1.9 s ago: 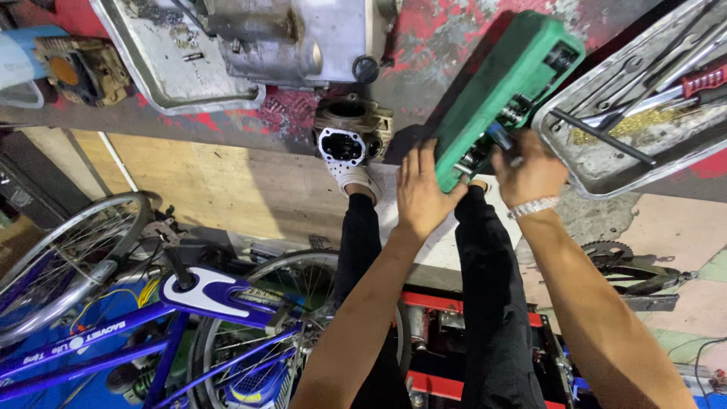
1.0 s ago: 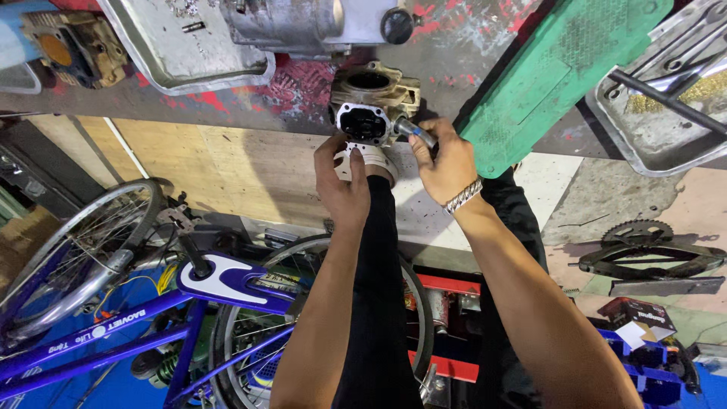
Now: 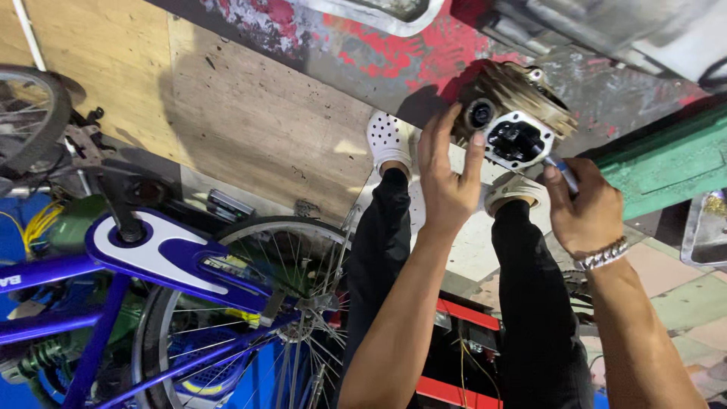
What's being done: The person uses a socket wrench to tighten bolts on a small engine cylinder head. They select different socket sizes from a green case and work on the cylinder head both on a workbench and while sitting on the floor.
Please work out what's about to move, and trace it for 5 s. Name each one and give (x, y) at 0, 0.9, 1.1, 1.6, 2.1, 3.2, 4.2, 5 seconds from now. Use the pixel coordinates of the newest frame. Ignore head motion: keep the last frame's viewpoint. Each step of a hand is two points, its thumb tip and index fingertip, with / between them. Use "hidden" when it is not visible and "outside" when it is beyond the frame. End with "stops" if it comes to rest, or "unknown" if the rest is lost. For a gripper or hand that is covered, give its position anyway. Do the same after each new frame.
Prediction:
small engine cylinder head: (513, 122) (527, 119) (530, 120) (528, 127) (531, 117) (517, 125) stops
green socket case: (665, 162) (665, 162) (665, 162) (665, 162) (665, 162) (665, 162) (698, 154) (694, 150)
deep socket with blue band: (562, 173) (561, 176) (566, 178) (549, 173) (551, 170) (581, 211) (694, 279) (665, 207)
left hand: (480, 137)/(458, 107) (495, 102)/(496, 69) (496, 102)/(499, 69) (495, 110)/(498, 78) (497, 104)/(500, 68) (453, 163)/(438, 138) (608, 226)/(617, 180) (608, 184)/(577, 142)
right hand: (549, 167)/(562, 166) (546, 167)/(557, 168) (551, 163)/(558, 164) (564, 160)/(557, 174) (580, 152)/(562, 175) (611, 211)/(578, 227) (725, 276)/(686, 271) (657, 212)/(675, 200)

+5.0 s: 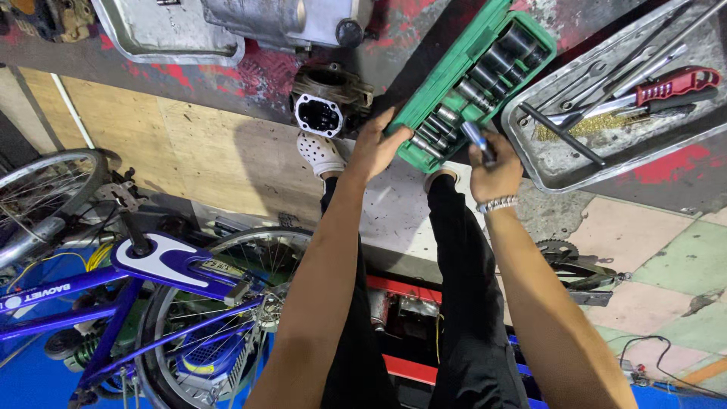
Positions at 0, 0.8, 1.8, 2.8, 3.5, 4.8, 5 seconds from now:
deep socket with blue band: (477, 141) hidden (406, 324) (444, 320) (446, 324) (463, 328) (460, 329)
left hand: (408, 131)/(394, 106) (413, 134)/(403, 103) (388, 342)/(403, 328) (426, 308)/(425, 306) (449, 303)/(450, 305) (426, 317)/(426, 322) (423, 312)/(423, 317)
right hand: (472, 147)/(484, 133) (464, 134)/(479, 111) (415, 336)/(427, 337) (449, 331)/(453, 329) (450, 335)/(456, 334) (467, 337)/(475, 335) (464, 338)/(472, 335)

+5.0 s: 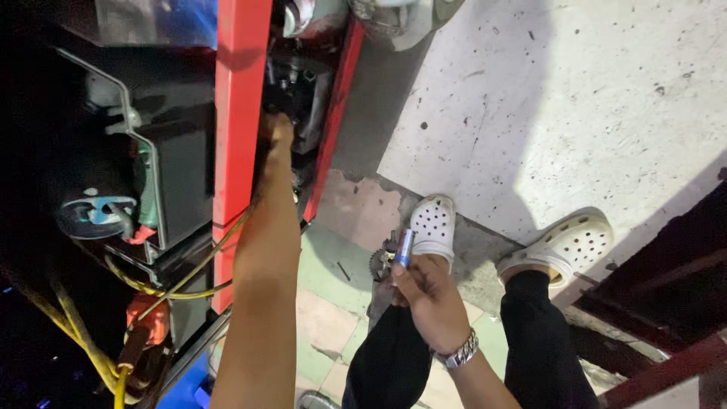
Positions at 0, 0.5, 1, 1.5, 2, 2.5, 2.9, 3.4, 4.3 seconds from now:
deep socket with blue band: (404, 250) (427, 230) (449, 231) (488, 221) (526, 227) (640, 273) outside outside outside
steel socket extension bar: hidden hidden hidden (330, 193) (471, 281) (592, 326) outside outside outside
left hand: (286, 99)/(271, 97) (301, 127)/(286, 116) (300, 122)/(290, 124) (320, 198)/(334, 207) (463, 305)/(450, 303) (596, 367)/(569, 373) outside outside outside
right hand: (399, 267)/(396, 272) (421, 247)/(410, 255) (446, 238)/(430, 242) (486, 226)/(468, 231) (522, 238)/(511, 241) (627, 294)/(599, 284) outside outside outside

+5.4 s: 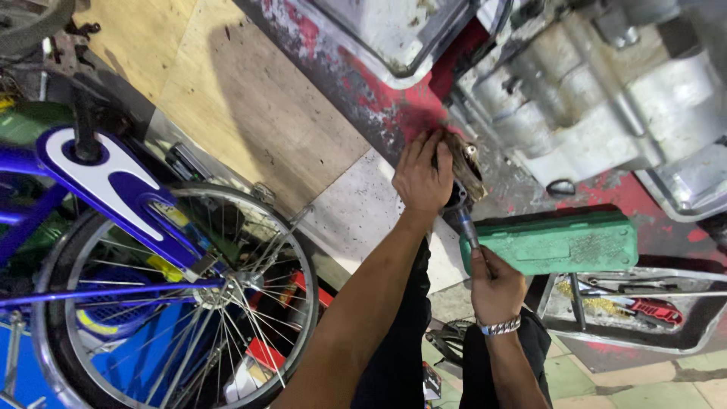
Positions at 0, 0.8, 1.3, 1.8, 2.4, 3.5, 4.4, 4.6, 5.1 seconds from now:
small engine cylinder head: (460, 170) (464, 175) (458, 173) (450, 168) (443, 174) (454, 169) (453, 167) (456, 162) (449, 136)
deep socket with blue band: (466, 223) (465, 224) (466, 224) (472, 242) (477, 257) (463, 221) (465, 222) (465, 222) (454, 194)
steel socket extension bar: (479, 254) (478, 258) (479, 260) (484, 282) (485, 293) (475, 257) (477, 252) (476, 251) (460, 225)
left hand: (443, 143)/(439, 129) (442, 145)/(438, 131) (442, 139)/(438, 128) (422, 137)/(409, 115) (401, 202)/(410, 179) (426, 136)/(429, 128) (430, 140)/(431, 128) (431, 137)/(434, 125) (416, 105)/(418, 97)
right hand: (477, 250)/(483, 246) (475, 247)/(481, 245) (476, 250)/(484, 242) (482, 279)/(484, 268) (482, 294)/(482, 281) (471, 254)/(479, 246) (480, 254)/(475, 252) (479, 252)/(474, 251) (456, 227)/(449, 234)

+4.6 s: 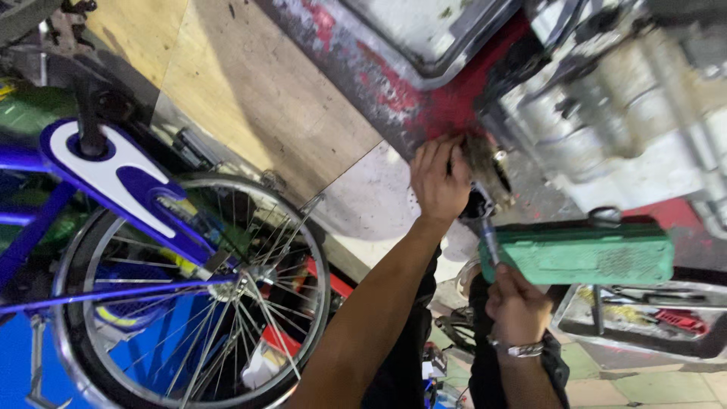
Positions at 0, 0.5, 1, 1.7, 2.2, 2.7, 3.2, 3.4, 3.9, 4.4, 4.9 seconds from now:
small engine cylinder head: (483, 176) (478, 150) (473, 147) (473, 155) (459, 152) (457, 156) (466, 152) (465, 156) (471, 199) (486, 210) (471, 189)
deep socket with blue band: (488, 235) (479, 209) (476, 207) (476, 215) (477, 237) (482, 253) (494, 274) (504, 281) (512, 282) (499, 263) (493, 254)
steel socket extension bar: (499, 267) (485, 242) (485, 242) (483, 252) (474, 281) (476, 291) (488, 312) (497, 321) (508, 324) (497, 302) (493, 291)
left hand: (458, 150)/(461, 136) (444, 117)/(445, 107) (445, 115)/(452, 102) (445, 120)/(450, 108) (425, 111)/(415, 94) (421, 171)/(410, 140) (506, 148)/(411, 145) (499, 164)/(412, 149) (433, 218)/(499, 200) (437, 233)/(517, 203) (461, 166)/(459, 139)
right hand: (503, 269)/(497, 265) (480, 244)/(472, 250) (486, 247)/(479, 249) (483, 259)/(478, 253) (474, 290)/(472, 271) (477, 300)/(474, 279) (488, 324)/(485, 302) (496, 334)/(494, 310) (504, 332)/(509, 311) (495, 305)/(498, 289) (493, 291)/(496, 276)

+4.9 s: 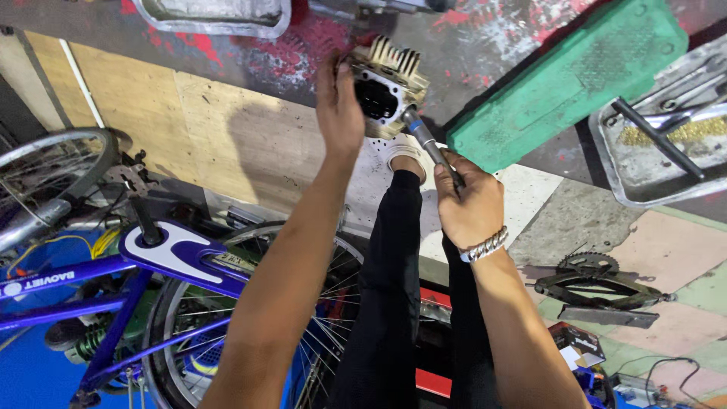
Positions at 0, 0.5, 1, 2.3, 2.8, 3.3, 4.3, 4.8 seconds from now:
small engine cylinder head: (384, 89) (386, 82) (379, 75) (381, 74) (383, 79) (390, 80) (388, 106) (388, 106)
deep socket with blue band: (418, 128) (412, 126) (415, 129) (410, 121) (408, 114) (416, 130) (516, 206) (453, 188)
steel socket extension bar: (446, 169) (443, 158) (440, 158) (436, 154) (431, 149) (441, 168) (532, 248) (516, 288)
left hand: (344, 68)/(338, 50) (347, 54)/(333, 45) (353, 50)/(332, 36) (344, 44)/(334, 39) (351, 47)/(338, 38) (358, 57)/(339, 41) (511, 182)/(516, 180) (446, 167)/(455, 163)
right hand: (441, 167)/(443, 152) (436, 156)/(441, 144) (431, 153)/(443, 143) (421, 139)/(436, 132) (421, 136)/(435, 131) (434, 166)/(445, 155) (537, 258)/(520, 251) (525, 294)/(509, 296)

